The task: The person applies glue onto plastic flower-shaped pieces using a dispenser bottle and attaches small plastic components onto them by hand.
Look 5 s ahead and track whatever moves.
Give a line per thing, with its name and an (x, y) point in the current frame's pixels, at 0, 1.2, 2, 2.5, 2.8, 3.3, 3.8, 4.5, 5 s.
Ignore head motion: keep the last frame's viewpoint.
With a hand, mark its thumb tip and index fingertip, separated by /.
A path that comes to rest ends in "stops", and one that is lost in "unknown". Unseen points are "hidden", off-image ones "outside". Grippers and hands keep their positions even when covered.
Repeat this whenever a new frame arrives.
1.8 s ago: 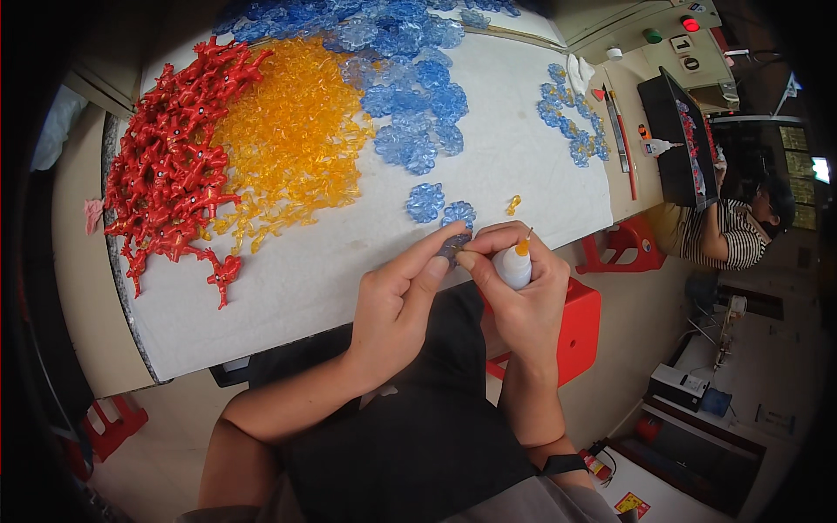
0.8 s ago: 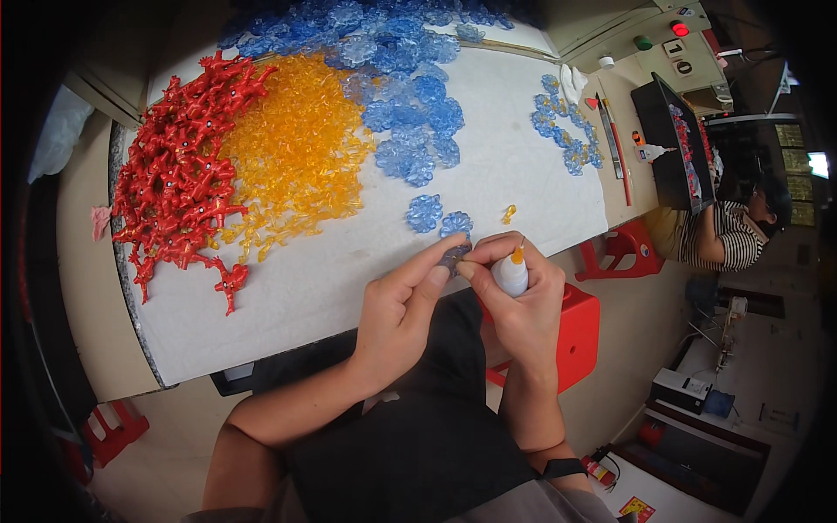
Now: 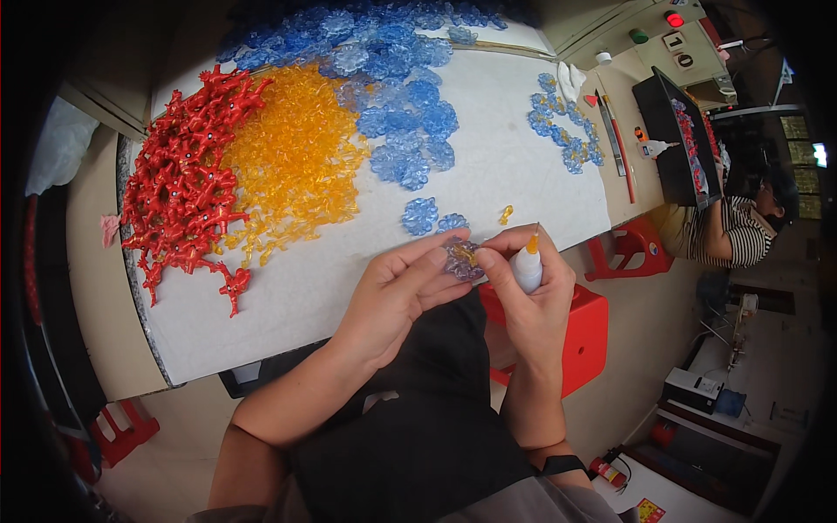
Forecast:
white glue bottle with orange nozzle: (527, 267) (585, 295) (564, 294) (582, 288) (590, 318) (533, 337) (532, 339) stops
blue plastic flower: (462, 259) (528, 82) stops
blue plastic flower: (452, 225) (452, 225) (453, 253) (460, 261) (461, 266) (468, 273) stops
small yellow plastic piece: (469, 258) (529, 81) stops
left hand: (440, 247)/(463, 236) (501, 92)/(503, 86) (460, 271)/(467, 233) (442, 255)/(456, 220) (444, 265)/(457, 230) (452, 275)/(462, 239) stops
right hand: (481, 254)/(491, 248) (556, 279)/(566, 276) (542, 292)/(572, 265) (566, 304)/(590, 261) (575, 330)/(606, 304) (484, 356)/(553, 330) unknown

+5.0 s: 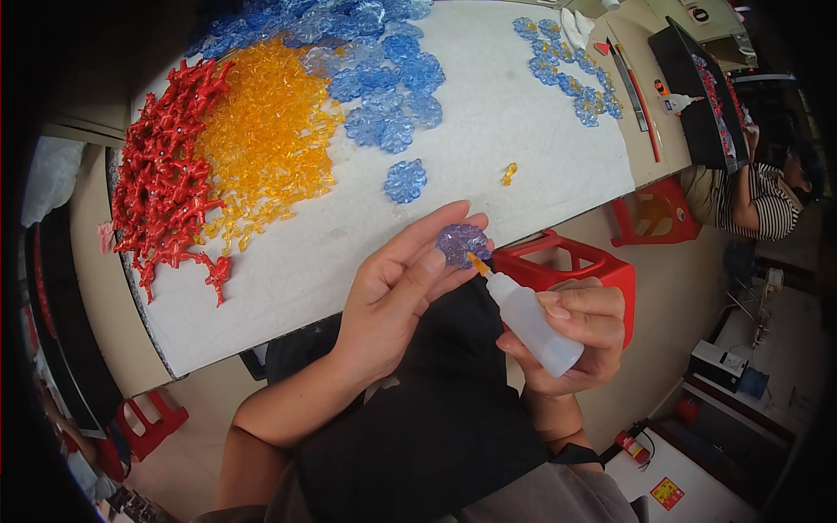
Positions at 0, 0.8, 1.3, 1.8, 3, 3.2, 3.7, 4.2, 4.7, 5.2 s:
white glue bottle with orange nozzle: (532, 324) (557, 212) (528, 186) (567, 239) (561, 260) (559, 262) (558, 267) (557, 271) stops
blue plastic flower: (462, 245) (433, 241) (416, 236) hidden hidden (463, 248) (461, 249) (463, 247) (468, 251) (474, 256)
small yellow plastic piece: (507, 174) (507, 174) (505, 167) (515, 216) (499, 244) (498, 240) (489, 250) (486, 250) (493, 249) (493, 254)
left hand: (439, 248)/(457, 205) (412, 241)/(430, 210) (392, 237)/(409, 201) unknown
right hand: (479, 340)/(547, 309) (540, 227)/(573, 201) (509, 182)/(530, 180) (518, 228)/(524, 218) (507, 250)/(521, 241) (502, 255)/(517, 243) (501, 260)/(513, 248) (502, 256)/(514, 249) (505, 259)/(520, 254) (502, 266)/(514, 255)

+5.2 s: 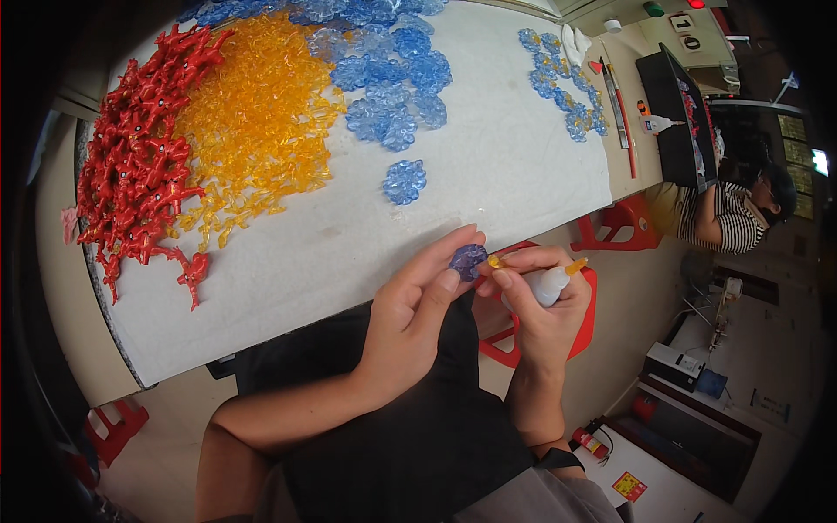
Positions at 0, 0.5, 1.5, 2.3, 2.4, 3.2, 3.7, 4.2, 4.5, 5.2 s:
white glue bottle with orange nozzle: (549, 284) (533, 279) (528, 277) (518, 270) (514, 267) (506, 254) (559, 256) (525, 271) (525, 277) (544, 268)
blue plastic flower: (468, 261) (470, 260) (468, 265) (463, 266) (460, 265) (456, 258) (467, 253) (472, 259) (480, 267) (518, 253)
small yellow plastic piece: (493, 261) (476, 260) (473, 267) (467, 265) (465, 263) (467, 254) (468, 249) (479, 255) (485, 265) (505, 139)
left hand: (454, 271)/(468, 228) (457, 272)/(470, 231) (455, 280)/(470, 240) (451, 274)/(466, 238) (449, 271)/(462, 236) (445, 264)/(456, 228) (444, 250)/(460, 222) (456, 265)/(468, 224) (464, 277)/(478, 233) (488, 262)/(505, 222)
right hand: (495, 272)/(507, 262) (487, 268)/(495, 263) (481, 274)/(488, 268) (475, 269)/(483, 265) (472, 266)/(480, 262) (467, 255)/(478, 255) (510, 246)/(519, 243) (482, 265)/(498, 254) (482, 273)/(499, 264) (511, 258)/(522, 258)

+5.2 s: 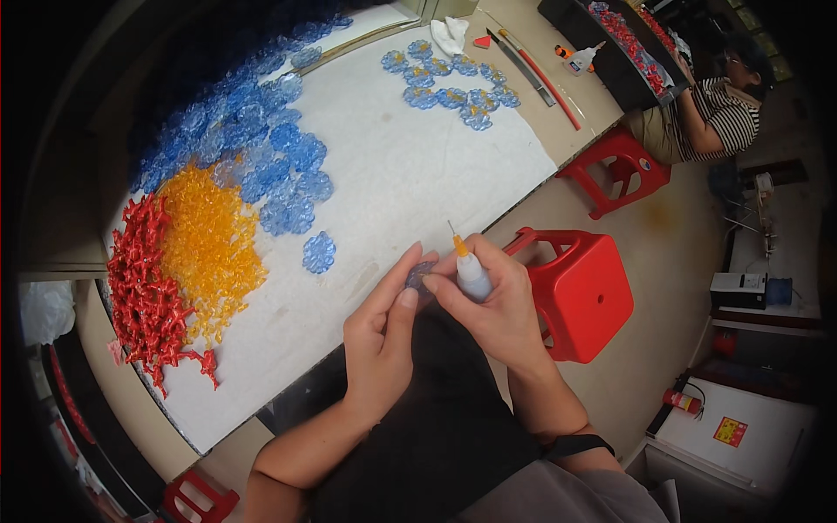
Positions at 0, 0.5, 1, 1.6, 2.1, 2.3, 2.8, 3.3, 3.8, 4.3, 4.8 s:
white glue bottle with orange nozzle: (472, 276) (569, 256) (552, 261) (490, 302) (449, 312) (447, 318) (464, 308) (487, 340) (477, 355) (425, 410) (418, 406)
blue plastic flower: (421, 277) (393, 116) (385, 86) stops
blue plastic flower: (315, 187) hidden hidden hidden (310, 319) (324, 319) (336, 325) (341, 330) (338, 344) stops
small yellow plastic piece: (393, 172) (397, 115) (386, 84) stops
left hand: (409, 292)/(417, 249) (382, 106)/(390, 101) (314, 134)/(311, 127) (314, 219)/(325, 175) (288, 320)/(314, 277) (300, 328)/(318, 278) (310, 334)/(329, 282) (314, 331)/(342, 287) (314, 361)/(345, 284) (315, 361)/(348, 291) unknown
right hand: (430, 281)/(445, 275) (531, 248)/(545, 236) (532, 264)/(553, 237) (469, 311)/(484, 270) (430, 328)/(439, 286) (432, 337)/(436, 293) (452, 330)/(446, 275) (483, 386)/(522, 309) (463, 406)/(516, 320) (401, 455)/(444, 402) (392, 443)/(425, 399)

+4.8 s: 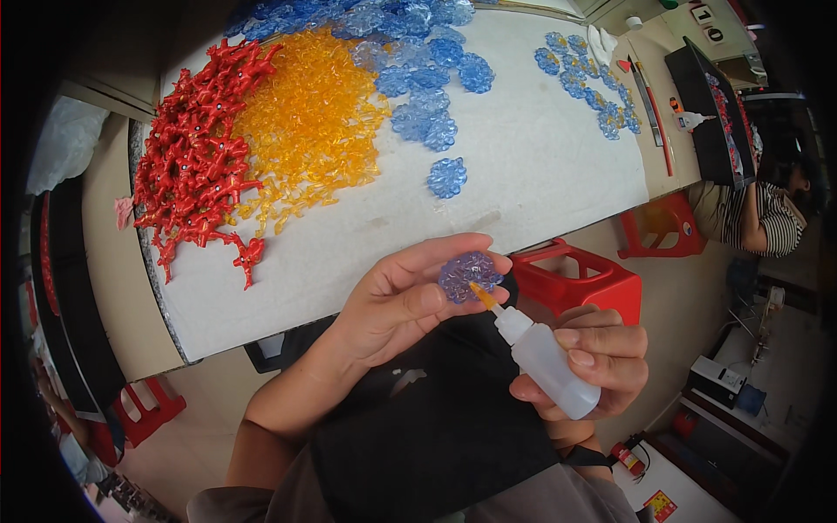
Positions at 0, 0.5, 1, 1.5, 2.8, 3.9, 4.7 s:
white glue bottle with orange nozzle: (549, 365) (552, 359) (546, 364) (549, 356) (391, 195) (586, 297) (553, 324)
blue plastic flower: (468, 275) (469, 275) (467, 274) (467, 270) hidden (474, 272) (485, 272)
right hand: (492, 401)/(568, 358) (496, 395)/(569, 352) (491, 399)/(565, 357) (496, 390)/(567, 350) (393, 201)/(366, 183) (515, 289)/(513, 268) (508, 286)/(514, 269)

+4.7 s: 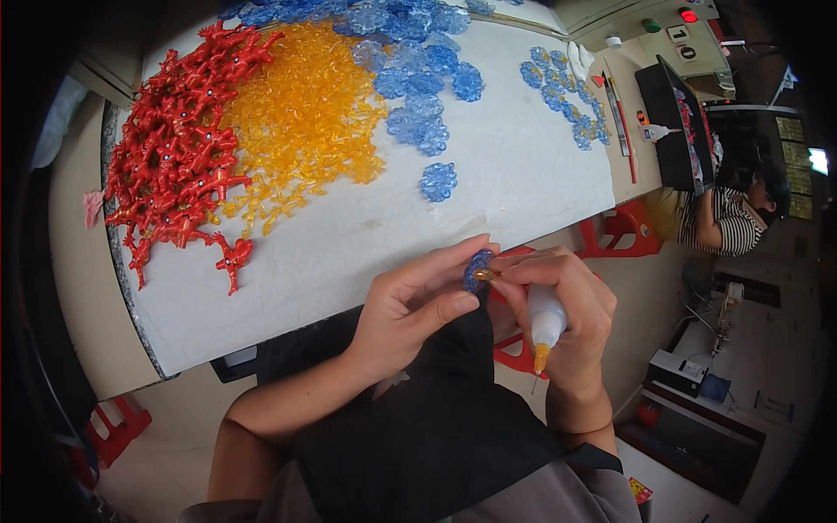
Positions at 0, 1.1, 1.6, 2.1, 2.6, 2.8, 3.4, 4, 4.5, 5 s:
white glue bottle with orange nozzle: (545, 318) (530, 315) (530, 287) (507, 244) (502, 249) (499, 252) (547, 256) (532, 287) (536, 307) (535, 309)
blue plastic flower: (477, 272) (472, 272) (474, 265) (463, 256) (458, 260) (457, 262) (471, 260) (477, 261) (483, 271) (482, 272)
small yellow plastic piece: (485, 275) (476, 275) (478, 265) hidden hidden hidden (475, 258) (484, 265) (486, 275) (487, 275)
left hand: (473, 301)/(481, 238) (466, 294)/(473, 242) (469, 285)/(475, 243) (456, 262)/(462, 230) (452, 264)/(461, 234) (451, 266)/(461, 236) (455, 263)/(468, 235) (465, 274)/(476, 233) (473, 286)/(487, 245) (471, 287)/(486, 247)
right hand: (499, 285)/(510, 269) (491, 284)/(500, 267) (495, 274)/(503, 260) (479, 246)/(487, 236) (474, 252)/(480, 238) (470, 254)/(478, 240) (499, 250)/(503, 241) (485, 278)/(497, 259) (490, 281)/(508, 270) (490, 280)/(508, 271)

